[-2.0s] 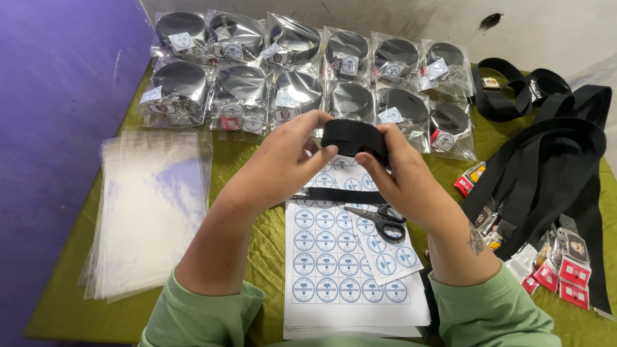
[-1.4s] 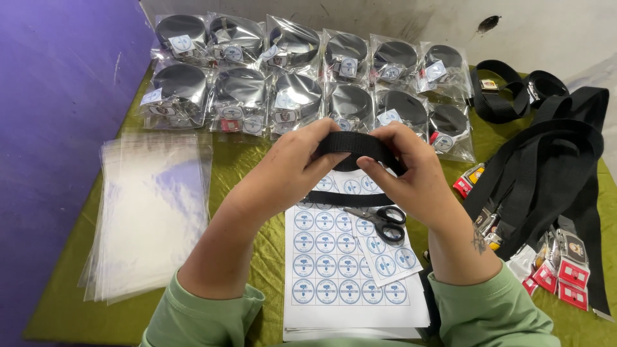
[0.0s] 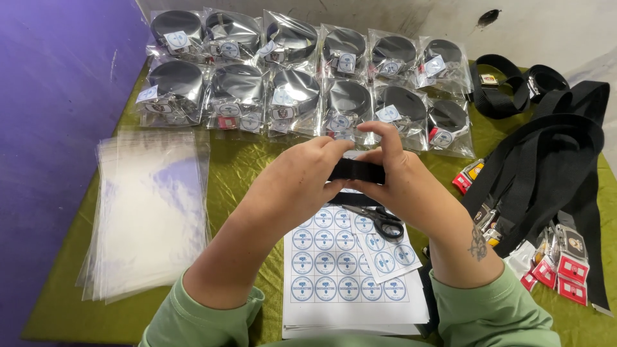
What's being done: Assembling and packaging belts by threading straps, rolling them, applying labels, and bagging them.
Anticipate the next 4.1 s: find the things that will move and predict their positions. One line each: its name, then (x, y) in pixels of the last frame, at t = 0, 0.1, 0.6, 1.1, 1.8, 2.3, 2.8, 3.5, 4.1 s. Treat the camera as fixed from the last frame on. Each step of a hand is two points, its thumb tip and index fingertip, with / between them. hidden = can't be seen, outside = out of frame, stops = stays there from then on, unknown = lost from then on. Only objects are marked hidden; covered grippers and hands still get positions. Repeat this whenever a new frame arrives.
black webbing belt with metal buckle: (357, 173) (359, 173) (361, 150) (345, 151) (345, 142) (347, 134) (339, 141) (332, 170) (339, 150)
left hand: (341, 182)/(348, 145) (340, 182)/(349, 149) (332, 153)/(334, 120) (332, 168)/(334, 122) (329, 146)/(332, 120) (330, 139)/(325, 117) (333, 159)/(328, 128) (333, 170)/(337, 154) (328, 154)/(330, 130)
right hand: (353, 189)/(359, 132) (352, 190)/(359, 131) (368, 160)/(368, 130) (362, 160)/(369, 154) (357, 161)/(359, 151) (359, 162)/(366, 137) (352, 168)/(357, 145) (341, 191)/(339, 166) (350, 178)/(349, 149)

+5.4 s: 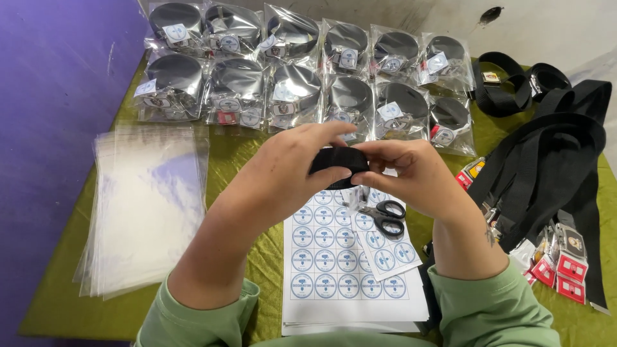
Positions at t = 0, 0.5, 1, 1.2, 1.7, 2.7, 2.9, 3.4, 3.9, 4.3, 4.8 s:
black webbing belt with metal buckle: (341, 167) (350, 152) (358, 126) (346, 136) (320, 184) (319, 194) (319, 194) (319, 194) (319, 194) (333, 189) (383, 169)
black-handled scissors: (383, 217) (383, 217) (383, 217) (383, 217) (383, 217) (391, 220) (391, 219) (397, 217) (408, 213) stops
clear plastic bag: hidden hidden hidden hidden hidden hidden hidden (171, 201) (264, 186) (285, 172) (267, 187)
clear plastic bag: hidden hidden hidden hidden hidden hidden hidden hidden (241, 199) (257, 190) (246, 202)
left hand: (345, 171)/(350, 132) (345, 149)/(353, 117) (333, 126)/(340, 89) (326, 123)/(329, 96) (305, 166)/(311, 162) (267, 177)/(261, 160) (193, 180)/(167, 159) (201, 208)/(197, 185) (259, 234)/(282, 209) (283, 221)/(304, 197) (332, 237)/(318, 188)
right hand: (357, 183)/(350, 153) (368, 164)/(367, 134) (376, 158)/(380, 124) (366, 151)/(361, 135) (330, 193)/(329, 168) (395, 224)/(397, 202) (386, 224)/(389, 196) (368, 226)/(365, 200) (342, 222)/(334, 208) (337, 221)/(340, 210) (369, 198)/(378, 186)

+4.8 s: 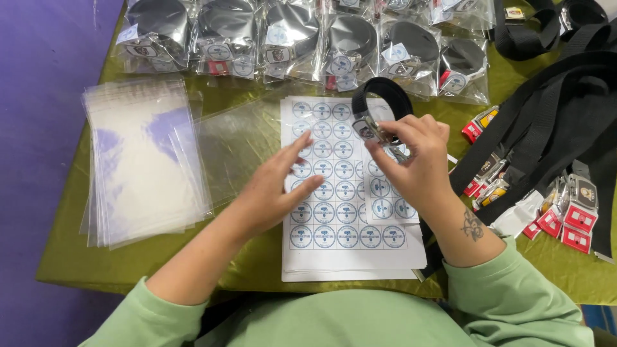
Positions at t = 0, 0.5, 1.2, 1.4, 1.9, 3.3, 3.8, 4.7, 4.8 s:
black webbing belt with metal buckle: (381, 111) (351, 132) (346, 130) (347, 131) (350, 126) (360, 115) (342, 134) (392, 95) (389, 96)
clear plastic bag: (265, 135) (265, 135) (265, 135) (265, 135) (265, 135) (262, 135) (262, 132) (280, 116) (280, 117)
left hand: (326, 183)/(313, 134) (330, 141)/(340, 136) (329, 132)/(338, 130) (329, 135)/(339, 132) (336, 140)/(321, 118) (295, 152)/(306, 136) (306, 154)/(307, 128) (303, 147)/(318, 135) (300, 151)/(315, 129)
right hand: (366, 143)/(375, 130) (355, 156)/(377, 104) (344, 163)/(349, 142) (348, 156)/(350, 136) (356, 151)/(358, 132) (365, 141)/(367, 123) (349, 162)/(348, 142) (392, 123)/(396, 107) (387, 126)/(393, 109)

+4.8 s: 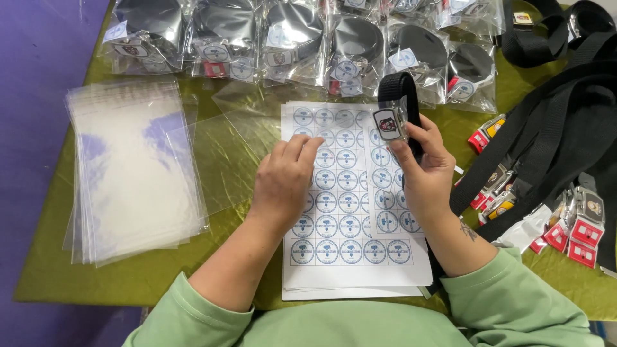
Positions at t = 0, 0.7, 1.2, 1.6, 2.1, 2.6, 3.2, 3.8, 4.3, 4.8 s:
black webbing belt with metal buckle: (398, 111) (342, 158) (352, 143) (367, 133) (344, 177) (358, 155) (349, 155) (342, 154) (351, 148) (386, 126)
clear plastic bag: (281, 130) (289, 131) (289, 128) (299, 127) (313, 128) (305, 131) (316, 137) (304, 133) (360, 159) (408, 110)
clear plastic bag: (234, 162) (234, 162) (234, 162) (234, 162) (234, 162) (234, 162) (234, 162) (234, 162) (234, 162) (241, 145)
left hand: (301, 165)/(317, 142) (306, 171)/(310, 125) (291, 157)/(301, 156) (297, 148)/(306, 125) (316, 152)/(328, 119) (314, 160)/(333, 128) (319, 161)/(321, 121) (360, 189)/(362, 147) (390, 228)/(406, 189) (234, 132)/(224, 99)
right hand: (395, 143)/(401, 124) (354, 187)/(348, 168) (358, 171)/(355, 153) (366, 161)/(369, 141) (350, 202)/(350, 190) (356, 181)/(358, 163) (348, 177)/(348, 157) (352, 186)/(354, 177) (359, 177)/(362, 158) (380, 150)/(391, 129)

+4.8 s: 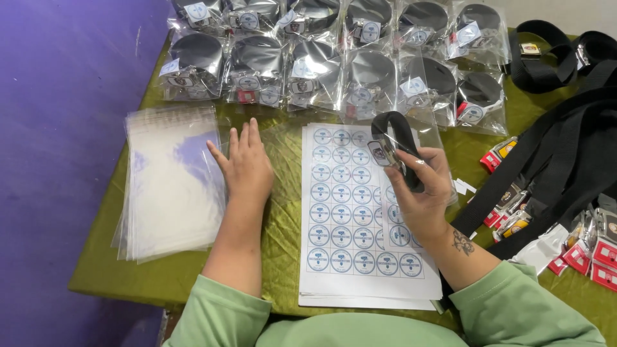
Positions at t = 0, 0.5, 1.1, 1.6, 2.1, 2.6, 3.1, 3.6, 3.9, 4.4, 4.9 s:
black webbing belt with metal buckle: (395, 145) (421, 135) (441, 125) (435, 128) (429, 129) (430, 128) (397, 142) (357, 169) (360, 166) (345, 162) (345, 158)
clear plastic bag: (413, 130) (435, 130) (449, 130) (444, 130) (441, 130) (441, 129) (406, 138) (352, 161) (387, 185) (370, 183) (375, 185)
clear plastic bag: (265, 162) (263, 162) (183, 164) (195, 176) stops
small white paper scrap: hidden hidden hidden hidden (362, 199) (361, 220) (432, 306) stops
left hand: (259, 150)/(253, 121) (262, 152)/(260, 150) (147, 171)/(137, 172) (322, 181)/(321, 157) (361, 199)/(360, 183) (359, 208)/(364, 207) (353, 161)/(338, 137) (359, 169)/(356, 152) (387, 201)/(384, 198) (326, 154)/(333, 146) (325, 158)/(331, 146)
right hand: (389, 166)/(399, 148) (413, 155)/(422, 142) (429, 148)/(441, 134) (425, 150)/(437, 136) (420, 151)/(431, 136) (421, 148)/(432, 135) (393, 163)/(400, 147) (359, 191)/(359, 173) (360, 190)/(362, 174) (345, 201)/(349, 160) (362, 189)/(352, 180)

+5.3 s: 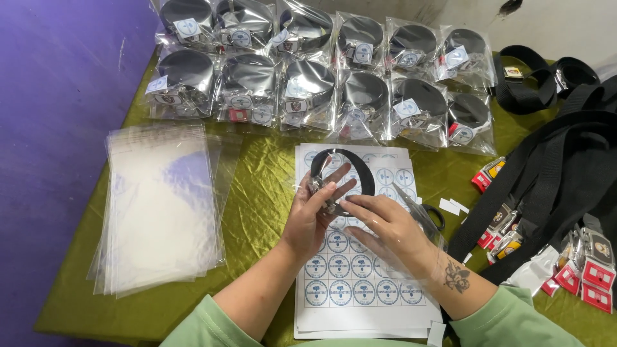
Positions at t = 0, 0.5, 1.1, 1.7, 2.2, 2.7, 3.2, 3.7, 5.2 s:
black webbing belt with metal buckle: (342, 181) (350, 179) (358, 174) (334, 184) (320, 181) (316, 168) stops
black-handled scissors: (425, 212) (425, 212) (425, 212) (425, 212) (425, 212) (425, 212) (425, 212) (425, 212) (403, 200)
clear plastic bag: (371, 212) (382, 212) (387, 205) (379, 201) (362, 193) (353, 174) stops
single round blue label: hidden hidden hidden hidden hidden hidden (397, 198) (379, 198) (367, 222)
left hand: (333, 183)/(330, 160) (340, 188)/(336, 161) (325, 179)/(345, 164) (299, 188)/(292, 171) (325, 230)/(322, 165) (319, 175)/(298, 144) (331, 182)/(335, 169) (370, 217)/(368, 200) (366, 226)/(363, 218)
right hand: (348, 224)/(341, 203) (351, 221)/(348, 197) (362, 214)/(358, 203) (359, 211)/(362, 196) (377, 195)/(364, 180) (424, 207)/(424, 199) (405, 199)/(408, 194) (396, 199)/(400, 199) (379, 219)/(392, 211)

